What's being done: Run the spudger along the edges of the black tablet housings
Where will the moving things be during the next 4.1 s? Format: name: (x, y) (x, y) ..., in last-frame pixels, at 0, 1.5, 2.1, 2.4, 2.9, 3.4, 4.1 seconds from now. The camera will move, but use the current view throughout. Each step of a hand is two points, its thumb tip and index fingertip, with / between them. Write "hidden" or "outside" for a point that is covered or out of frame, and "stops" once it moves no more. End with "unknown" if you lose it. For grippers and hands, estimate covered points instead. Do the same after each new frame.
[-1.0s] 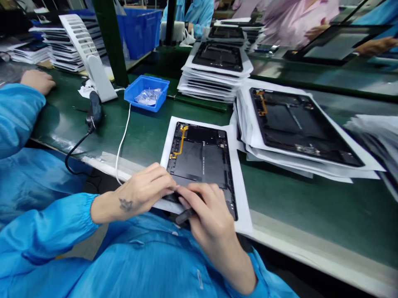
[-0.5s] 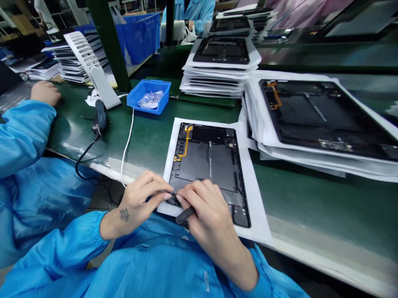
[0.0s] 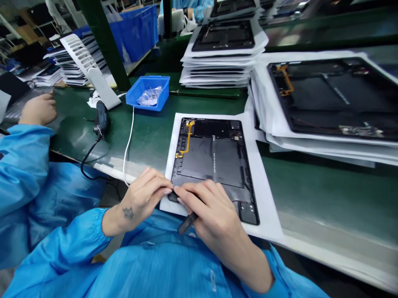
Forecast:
black spudger: (188, 222) hidden hidden hidden hidden hidden (251, 249)
left hand: (170, 187)/(172, 190) (170, 198)/(180, 173) (175, 202)/(184, 176) (176, 203)/(185, 178) (177, 202)/(184, 177) (177, 201)/(183, 178) (155, 194)/(169, 189)
right hand: (189, 196)/(175, 191) (196, 200)/(176, 191) (191, 199)/(170, 189) (191, 200)/(171, 190) (175, 198)/(176, 198) (175, 202)/(177, 201) (232, 242)/(197, 214)

